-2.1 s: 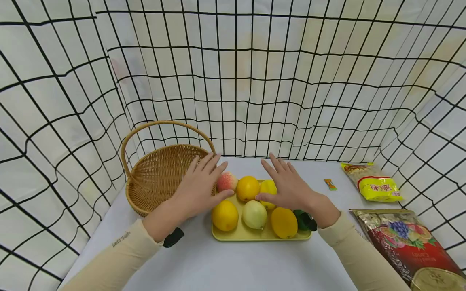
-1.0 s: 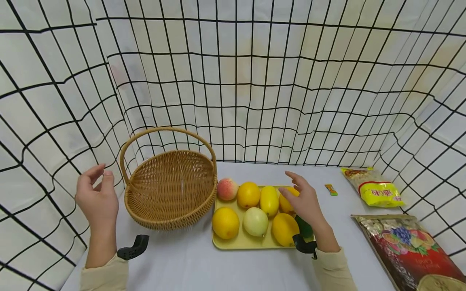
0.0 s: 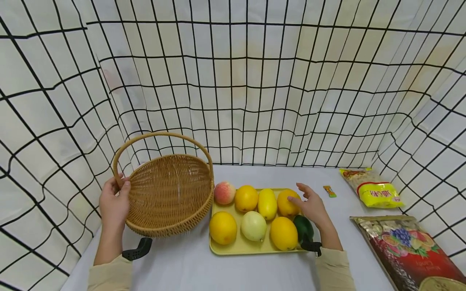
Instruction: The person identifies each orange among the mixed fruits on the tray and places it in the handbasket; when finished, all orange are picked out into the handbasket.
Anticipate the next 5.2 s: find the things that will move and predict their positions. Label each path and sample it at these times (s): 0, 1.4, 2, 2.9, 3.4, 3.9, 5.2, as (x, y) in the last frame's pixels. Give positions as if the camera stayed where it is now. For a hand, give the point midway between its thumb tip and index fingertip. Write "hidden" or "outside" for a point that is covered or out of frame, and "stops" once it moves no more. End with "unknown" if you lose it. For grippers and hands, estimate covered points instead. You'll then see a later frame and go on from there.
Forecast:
orange: (288, 202) (294, 194) (280, 185) (241, 193) (213, 189) (193, 193) (175, 203)
right hand: (283, 189) (283, 188) (271, 180) (232, 188) (205, 185) (182, 189) (173, 198)

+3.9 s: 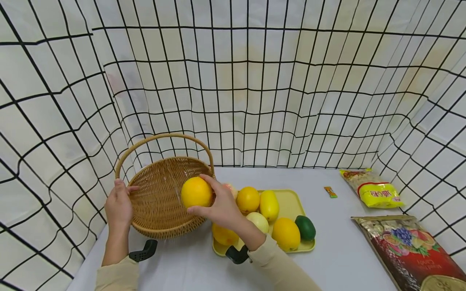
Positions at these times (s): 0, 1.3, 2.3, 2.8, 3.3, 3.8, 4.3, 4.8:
orange: (197, 193) (178, 204) (183, 209) stops
right hand: (185, 190) (176, 199) (211, 201) (230, 207) (260, 212) (275, 214) (273, 222) (268, 227)

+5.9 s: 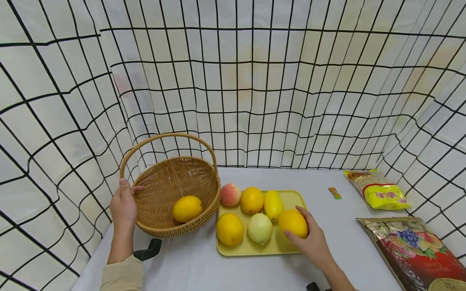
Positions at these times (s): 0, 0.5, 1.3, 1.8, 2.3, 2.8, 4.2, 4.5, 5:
orange: (293, 225) (285, 210) (245, 200) (226, 194) (212, 191) (197, 191) (168, 199) stops
right hand: (280, 217) (273, 205) (235, 195) (216, 191) (203, 188) (188, 188) (177, 198) (183, 196) (199, 196)

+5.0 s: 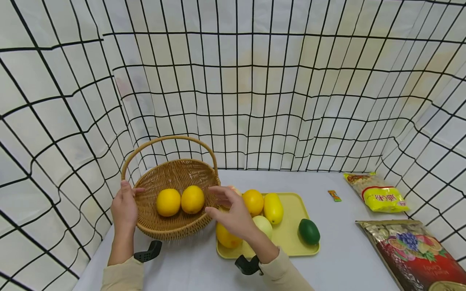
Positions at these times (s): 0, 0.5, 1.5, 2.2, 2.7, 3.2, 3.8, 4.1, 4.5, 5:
orange: (228, 234) (228, 234) (228, 234) (229, 231) (231, 226) (235, 219) (235, 214) (236, 211) (234, 205) (227, 195)
right hand: (199, 198) (213, 203) (218, 219) (216, 225) (219, 222) (222, 216) (223, 212) (224, 209) (224, 202) (217, 191)

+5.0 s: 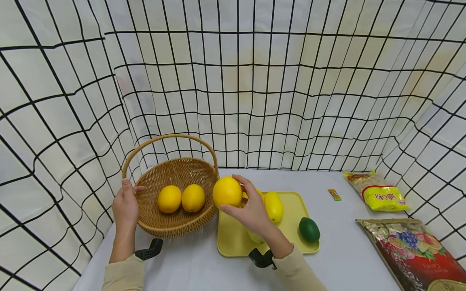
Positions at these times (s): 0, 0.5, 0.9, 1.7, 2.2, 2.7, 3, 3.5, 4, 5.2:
orange: (227, 193) (213, 190) (205, 193) (183, 204) (180, 209) (179, 211) (175, 216) stops
right hand: (218, 190) (203, 187) (193, 190) (170, 202) (167, 205) (168, 206) (171, 205) (179, 199) (203, 192) (247, 186)

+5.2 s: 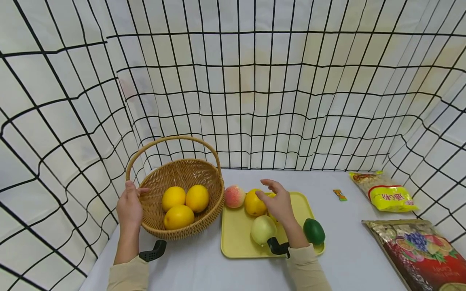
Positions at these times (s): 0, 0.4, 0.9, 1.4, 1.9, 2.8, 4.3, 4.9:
orange: (255, 203) (255, 203) (255, 202) (255, 202) (254, 203) (259, 193) (225, 196) (216, 196)
right hand: (250, 187) (247, 193) (246, 196) (247, 198) (245, 200) (248, 190) (215, 193) (206, 193)

